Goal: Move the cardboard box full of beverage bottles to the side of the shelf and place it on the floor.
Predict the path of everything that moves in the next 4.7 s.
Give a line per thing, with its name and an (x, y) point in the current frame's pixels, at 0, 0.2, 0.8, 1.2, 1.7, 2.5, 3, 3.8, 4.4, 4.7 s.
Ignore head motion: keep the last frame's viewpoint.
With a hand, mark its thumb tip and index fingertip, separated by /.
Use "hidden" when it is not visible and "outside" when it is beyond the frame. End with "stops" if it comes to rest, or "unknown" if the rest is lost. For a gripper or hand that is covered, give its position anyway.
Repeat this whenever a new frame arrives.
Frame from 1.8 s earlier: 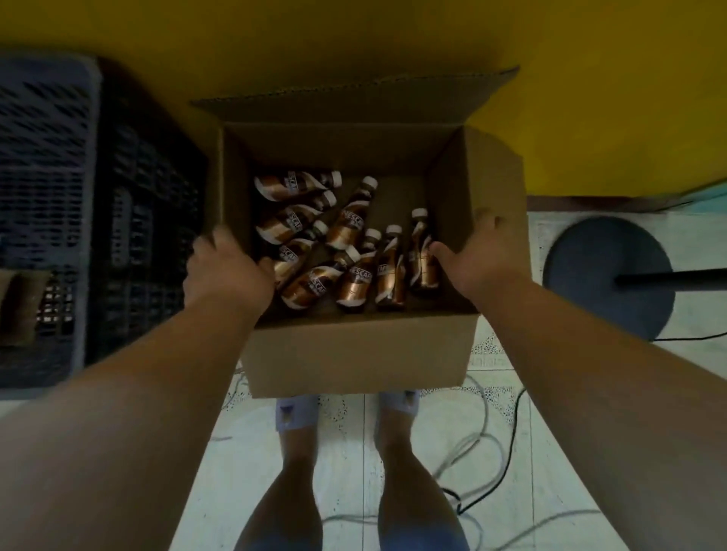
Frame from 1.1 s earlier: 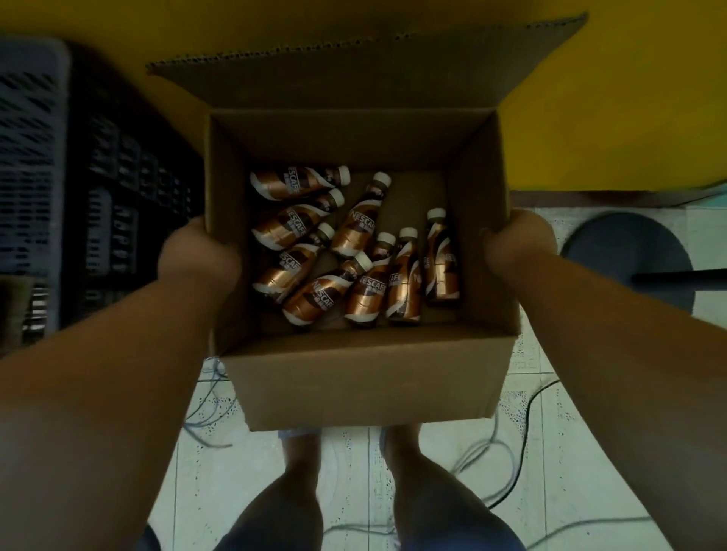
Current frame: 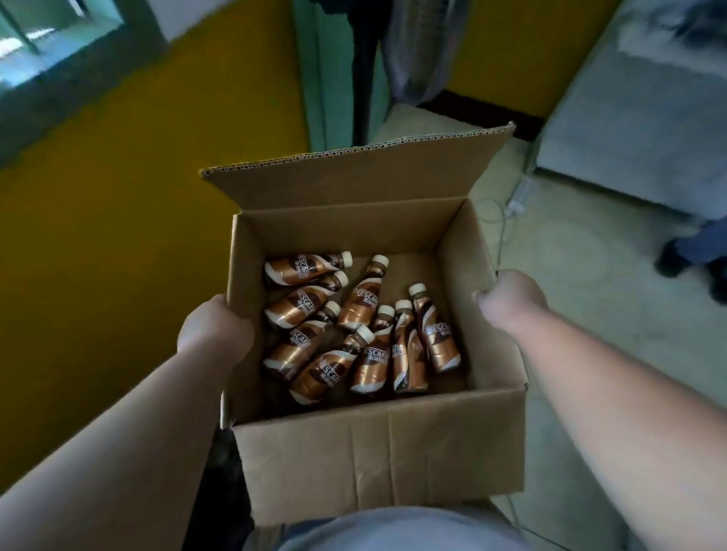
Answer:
open cardboard box: (369, 318) (473, 304) (680, 271) outside outside outside outside outside outside outside
brown Nescafe bottle: (302, 268) (435, 235) (698, 187) outside outside outside outside outside outside outside
brown Nescafe bottle: (302, 302) (424, 268) (663, 210) outside outside outside outside outside outside outside
brown Nescafe bottle: (299, 343) (404, 305) (611, 239) outside outside outside outside outside outside outside
brown Nescafe bottle: (363, 296) (477, 280) (707, 253) outside outside outside outside outside outside outside
brown Nescafe bottle: (328, 369) (424, 337) (611, 271) (720, 258) outside outside outside outside outside outside
brown Nescafe bottle: (374, 356) (470, 340) (654, 298) outside outside outside outside outside outside outside
brown Nescafe bottle: (408, 352) (504, 347) (694, 320) outside outside outside outside outside outside outside
brown Nescafe bottle: (436, 332) (540, 337) outside outside outside outside outside outside outside outside
left hand: (240, 318)/(241, 313) (359, 268)/(361, 260) (607, 193)/(599, 188) outside outside outside outside outside outside outside
right hand: (475, 290)/(496, 290) (597, 304)/(620, 308) outside outside outside outside outside outside outside outside

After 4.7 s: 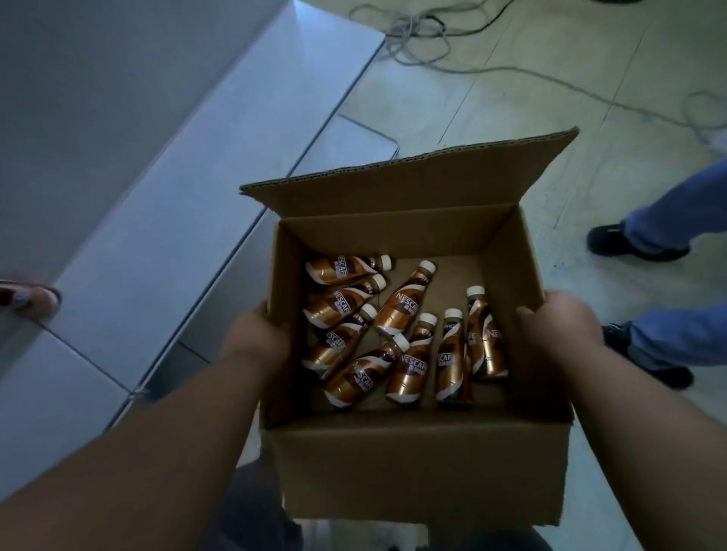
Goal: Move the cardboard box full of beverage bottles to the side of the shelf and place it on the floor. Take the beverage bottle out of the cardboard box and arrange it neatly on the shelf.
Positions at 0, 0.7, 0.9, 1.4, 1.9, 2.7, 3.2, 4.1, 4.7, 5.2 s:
open cardboard box: (409, 327) (380, 343) (379, 347) stops
brown Nescafe bottle: (342, 268) (352, 309) (355, 313) (355, 327) (355, 327) (369, 313) (326, 366) (20, 404) (41, 316) (28, 300)
brown Nescafe bottle: (340, 302) (344, 326) (346, 329) (332, 351) stops
brown Nescafe bottle: (404, 301) (380, 334) (381, 338) (381, 338) (381, 338) (383, 334) (366, 352) (87, 334) (92, 269) (79, 252)
brown Nescafe bottle: (363, 374) (343, 362) stops
brown Nescafe bottle: (412, 362) (371, 367) stops
brown Nescafe bottle: (452, 360) (389, 375) (387, 378) stops
brown Nescafe bottle: (485, 337) (411, 370) (410, 375) (409, 381) stops
left hand: (288, 322)/(281, 308) (315, 321)/(315, 312) (318, 322)/(316, 313) (325, 344)/(326, 329) (359, 318)/(367, 304) (369, 308)/(372, 296) (339, 325)/(335, 310) (11, 354)/outside (34, 284)/(22, 276) (13, 271)/outside
right hand: (522, 307)/(527, 310) (438, 364)/(447, 366) (435, 371)/(444, 373) (417, 388)/(428, 385) (387, 330)/(396, 330) (388, 318)/(395, 316) (363, 333)/(372, 325) (32, 333)/(29, 315) (42, 266)/(35, 248) (37, 254)/(21, 227)

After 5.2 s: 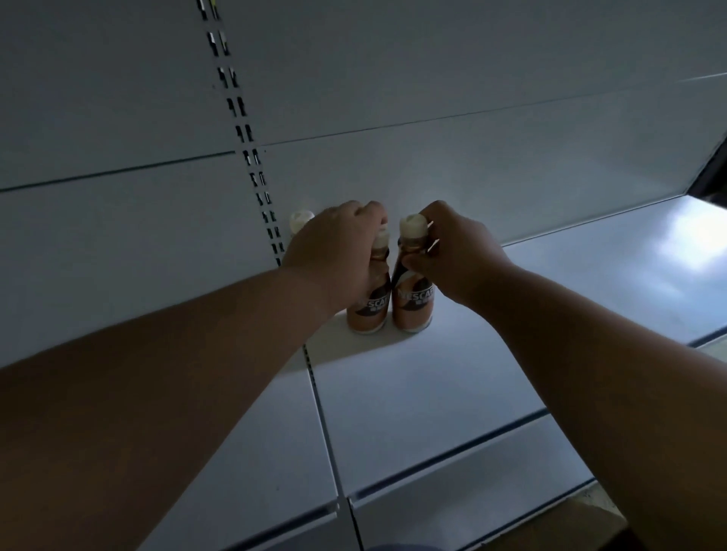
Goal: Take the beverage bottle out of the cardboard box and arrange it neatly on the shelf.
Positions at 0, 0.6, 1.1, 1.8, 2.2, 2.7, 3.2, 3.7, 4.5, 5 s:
brown Nescafe bottle: (369, 293) (357, 273) (357, 274) (360, 281) stops
brown Nescafe bottle: (413, 284) (393, 260) stops
left hand: (375, 259)/(380, 224) (360, 231)/(356, 206) (362, 235)/(352, 213) (497, 374)/(491, 325) outside outside outside outside outside outside
right hand: (407, 257)/(418, 227) (391, 234)/(393, 198) (388, 234)/(391, 195) (595, 315)/(614, 240) outside outside outside outside outside outside

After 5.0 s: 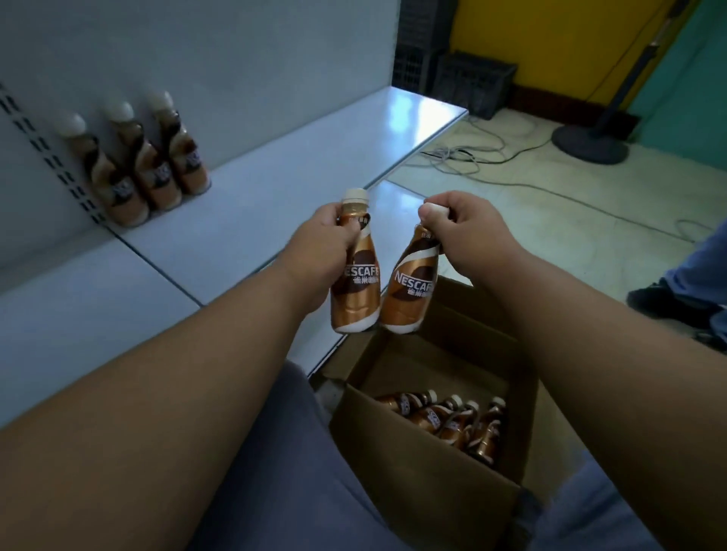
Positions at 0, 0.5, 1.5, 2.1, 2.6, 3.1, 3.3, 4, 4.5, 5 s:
brown Nescafe bottle: (356, 273) (244, 189) (225, 145) (217, 143) (217, 140) (207, 119) stops
brown Nescafe bottle: (412, 278) (288, 175) (257, 137) (242, 127) (239, 127) (238, 116) stops
brown Nescafe bottle: (434, 415) (434, 415) (434, 415) (434, 415) (434, 415) (434, 415) (434, 415) (434, 415) (434, 415) (448, 397)
left hand: (356, 223)/(360, 209) (246, 120)/(243, 119) (222, 96)/(210, 90) (212, 92)/(198, 88) (212, 85)/(200, 83) (282, 116)/(273, 102) (354, 162)/(347, 143) (438, 348)/(437, 337) (433, 363)/(432, 362) (425, 383)/(427, 378)
right hand: (423, 206)/(419, 216) (283, 110)/(286, 100) (247, 91)/(246, 84) (229, 83)/(222, 75) (222, 86)/(220, 64) (298, 79)/(296, 49) (361, 126)/(363, 96) (458, 350)/(460, 337) (454, 371)/(450, 364) (439, 370)/(444, 374)

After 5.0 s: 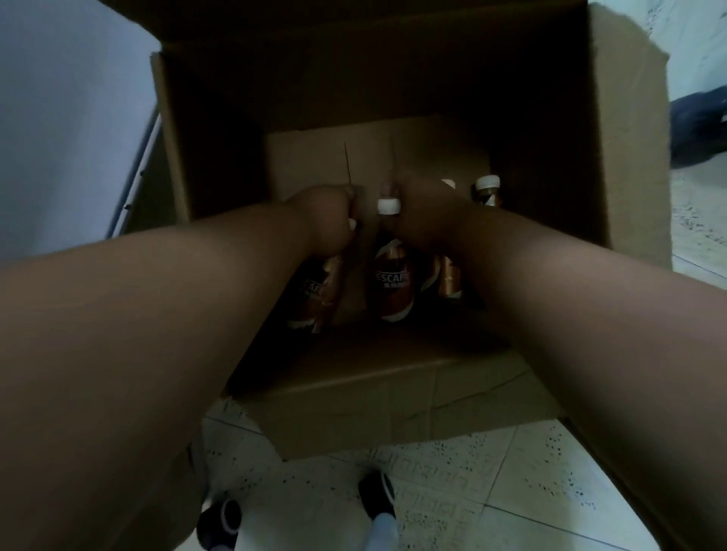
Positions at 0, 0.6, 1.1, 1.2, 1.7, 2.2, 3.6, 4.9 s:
brown Nescafe bottle: (318, 286) outside hidden hidden hidden hidden hidden hidden
left hand: (350, 229)/(355, 212) (103, 265)/(74, 144) unknown
right hand: (373, 203)/(386, 203) (282, 283)/(293, 155) unknown

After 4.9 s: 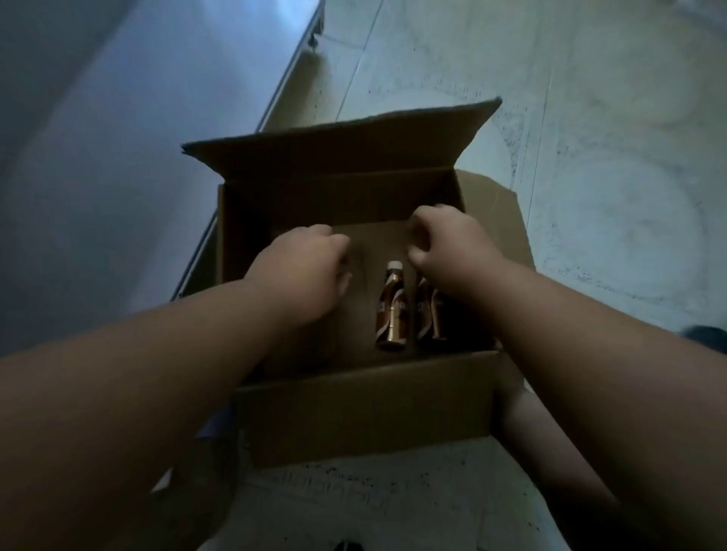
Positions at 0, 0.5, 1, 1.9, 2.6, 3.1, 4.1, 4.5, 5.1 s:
brown Nescafe bottle: (393, 310) (393, 310) (374, 307) hidden hidden outside outside outside outside
brown Nescafe bottle: (432, 312) (432, 312) (419, 324) hidden hidden hidden outside outside outside
left hand: (353, 270)/(353, 256) (398, 282)/(385, 278) (374, 289)/(372, 282) unknown

